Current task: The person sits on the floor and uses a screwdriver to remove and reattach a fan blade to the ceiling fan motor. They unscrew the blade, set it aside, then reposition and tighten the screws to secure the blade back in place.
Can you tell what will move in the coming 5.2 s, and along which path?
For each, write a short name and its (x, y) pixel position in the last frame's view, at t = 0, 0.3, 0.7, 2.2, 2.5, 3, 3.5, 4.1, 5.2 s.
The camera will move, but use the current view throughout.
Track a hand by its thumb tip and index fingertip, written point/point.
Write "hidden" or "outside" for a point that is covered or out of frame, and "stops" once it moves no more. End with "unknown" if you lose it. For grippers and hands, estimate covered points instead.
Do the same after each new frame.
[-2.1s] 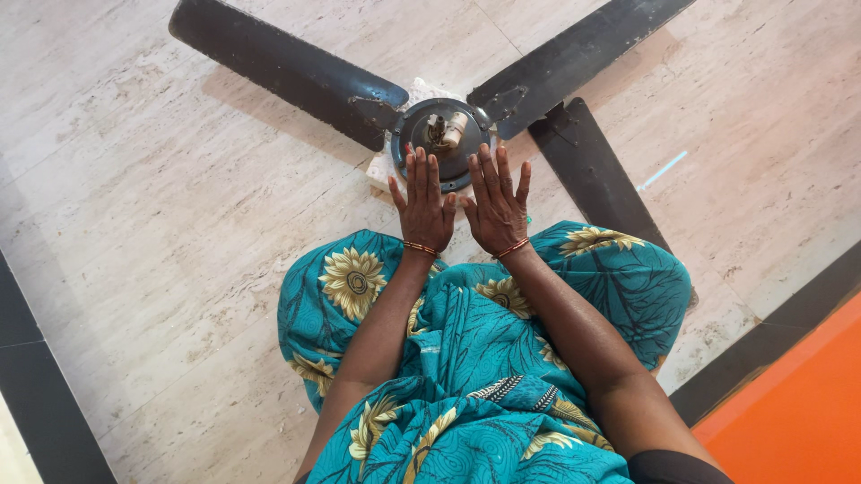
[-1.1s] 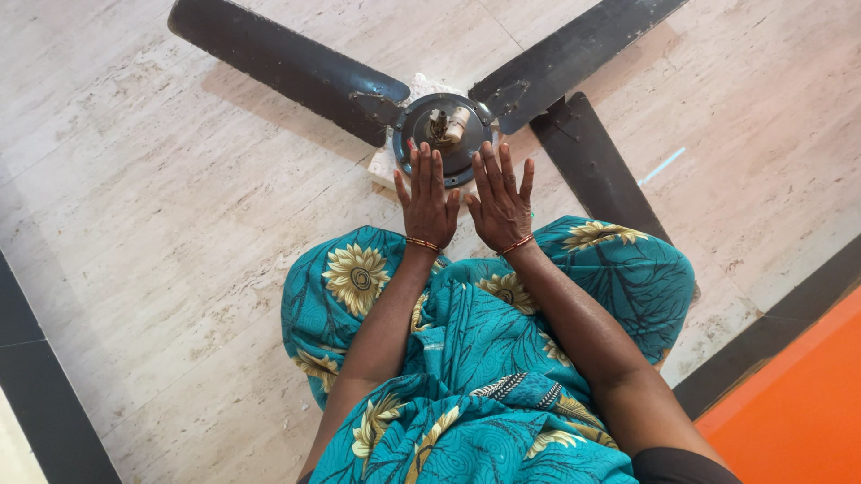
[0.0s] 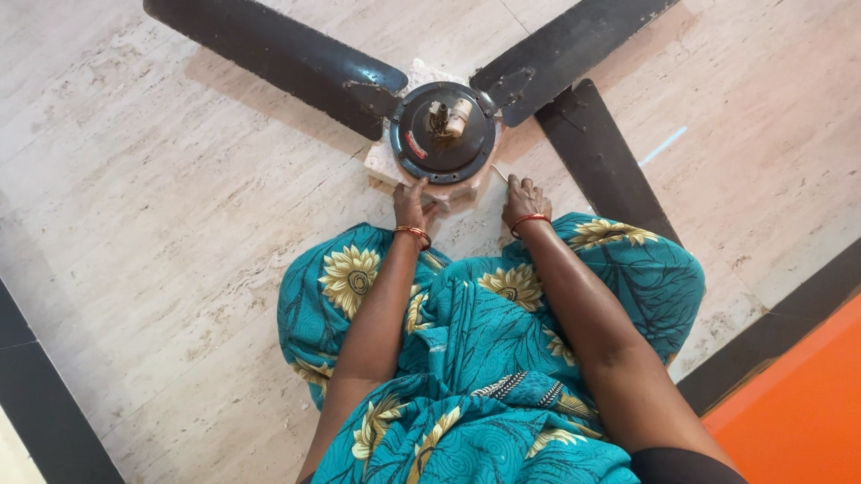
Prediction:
black ceiling fan motor with two blades: (443, 132) (443, 132) (443, 132) (431, 148) (420, 137) (407, 124) (409, 129) (417, 131) (417, 131)
white foam block: (385, 161) (385, 161) (386, 153) (406, 204) (404, 193) (399, 181) (403, 187) (407, 186) (414, 187)
green-handled screwdriver: (506, 180) (505, 182) (487, 199) (484, 188) (475, 168) (468, 139) (480, 167) (495, 199) (495, 199)
left hand: (423, 180)/(403, 180) (424, 181)/(407, 178) (423, 179)/(414, 174) (379, 186)/(361, 181) (392, 199)/(356, 189) (406, 203)/(359, 186) (414, 206)/(358, 195) (417, 207)/(360, 197) (424, 196)/(367, 184)
right hand: (508, 206)/(512, 181) (514, 198)/(514, 185) (468, 209)/(490, 186) (471, 207)/(485, 168) (468, 184)/(474, 145) (462, 159)/(460, 125) (486, 170)/(494, 161) (473, 106)/(472, 86) (516, 182)/(514, 181)

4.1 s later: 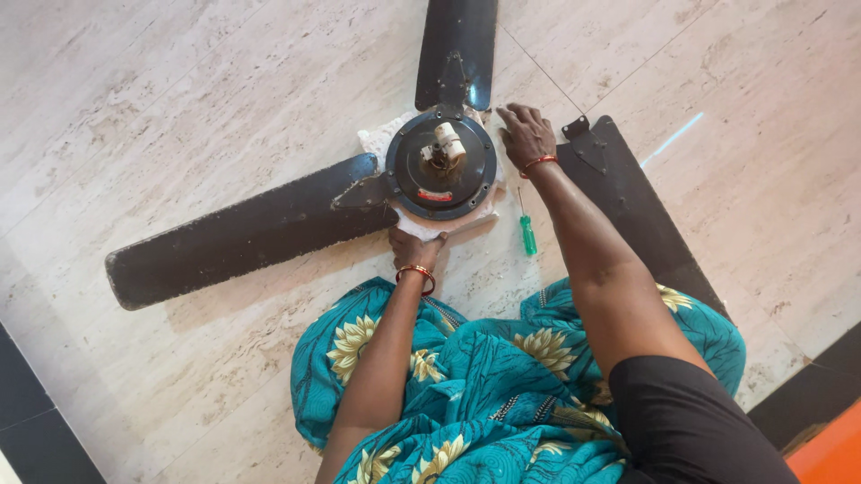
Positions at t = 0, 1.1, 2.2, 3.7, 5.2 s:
single black fan blade: (643, 222) (643, 222) (643, 222) (612, 214) (663, 231)
left hand: (446, 236)/(387, 228) (453, 224)/(394, 214) (466, 242)/(477, 248) (429, 242)/(412, 252) (446, 240)/(417, 250)
right hand: (501, 132)/(499, 110) (549, 206)/(547, 204) (477, 271)/(474, 268) (608, 201)/(640, 192) (575, 177)/(606, 189)

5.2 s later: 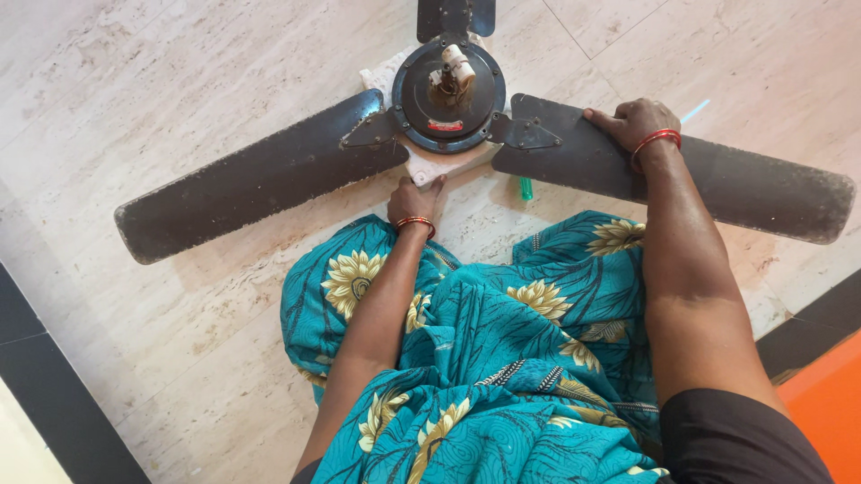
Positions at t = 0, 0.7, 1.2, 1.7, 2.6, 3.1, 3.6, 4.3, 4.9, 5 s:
single black fan blade: (675, 169) (634, 195) (620, 186) (621, 179) (594, 162) (630, 163) (641, 190) (655, 187) (582, 156) (557, 149)
left hand: (446, 179)/(414, 189) (496, 192)/(498, 205) (489, 173)/(498, 184) (488, 171)/(494, 181) (438, 150)/(460, 150) (469, 203)/(478, 195) (469, 199)/(470, 198) (481, 207)/(474, 197) (494, 172)/(498, 177) (481, 170)/(483, 179)
right hand: (586, 114)/(617, 130) (580, 132)/(601, 157) (573, 136)/(592, 160) (581, 144)/(600, 152) (545, 183)/(544, 176) (611, 142)/(623, 128) (611, 161)/(621, 152) (614, 141)/(622, 133) (583, 116)/(586, 109) (572, 114)/(586, 96)

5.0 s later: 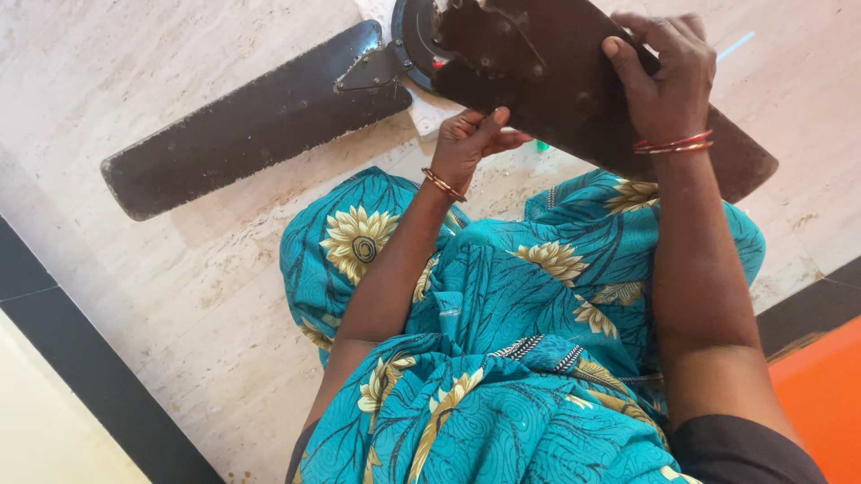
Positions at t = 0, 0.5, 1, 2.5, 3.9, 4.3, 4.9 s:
single black fan blade: (592, 87) (530, 37) (559, 2) (657, 156) stops
small dark screw: hidden (479, 148) hidden (556, 29) (497, 39) hidden hidden
left hand: (499, 113)/(501, 124) (378, 83)/(387, 84) (399, 72)/(408, 71) (536, 128)/(535, 138) (544, 133)/(549, 148) stops
right hand: (614, 43)/(633, 19) (486, 173)/(470, 153) (483, 149)/(480, 143) (541, 25)/(543, 13) (507, 48)/(497, 23) (501, 53)/(484, 24) (493, 47)/(493, 30)

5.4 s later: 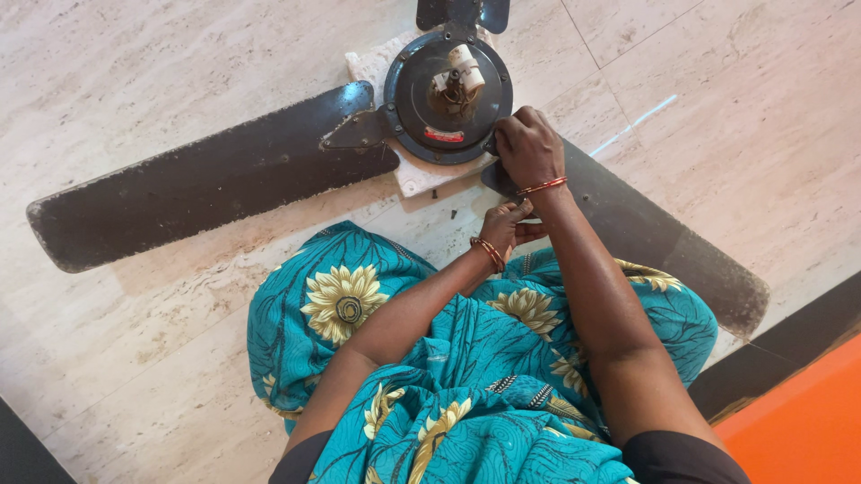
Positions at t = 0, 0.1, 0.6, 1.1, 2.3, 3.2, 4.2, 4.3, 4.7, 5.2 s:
right hand: (499, 133)/(502, 128) (500, 130)/(501, 127) (505, 129)/(503, 125) (499, 132)/(501, 126) (500, 132)/(497, 125) (505, 135)/(504, 125) (520, 125)/(518, 113) (519, 125)/(521, 110) (514, 129)/(519, 106) (509, 131)/(509, 110)

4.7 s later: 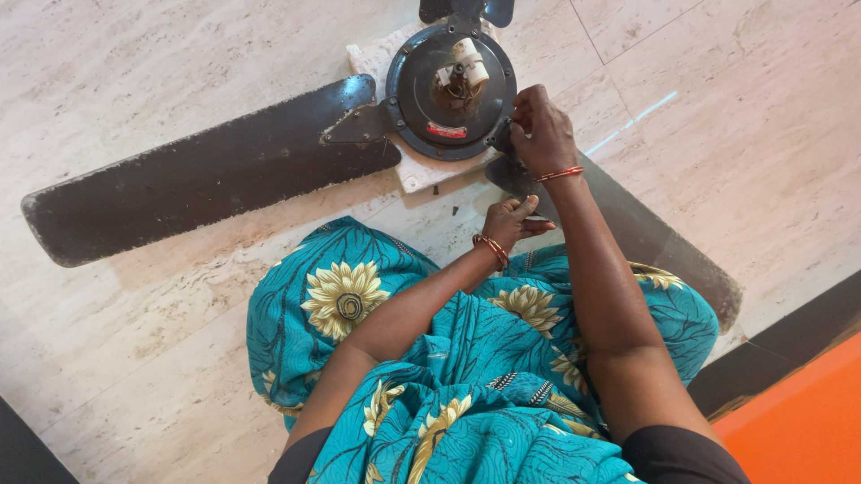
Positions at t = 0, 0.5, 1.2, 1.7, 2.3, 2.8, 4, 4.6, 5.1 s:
single black fan blade: (619, 233) (622, 230) (621, 227) (621, 227) (621, 222) (622, 218) stops
right hand: (515, 126)/(520, 103) (510, 128)/(511, 107) (507, 121)/(509, 109) (504, 128)/(505, 122) (505, 127)/(504, 121) (508, 113)/(503, 108) (505, 121)/(505, 88) (505, 121)/(508, 114) (504, 121)/(507, 112)

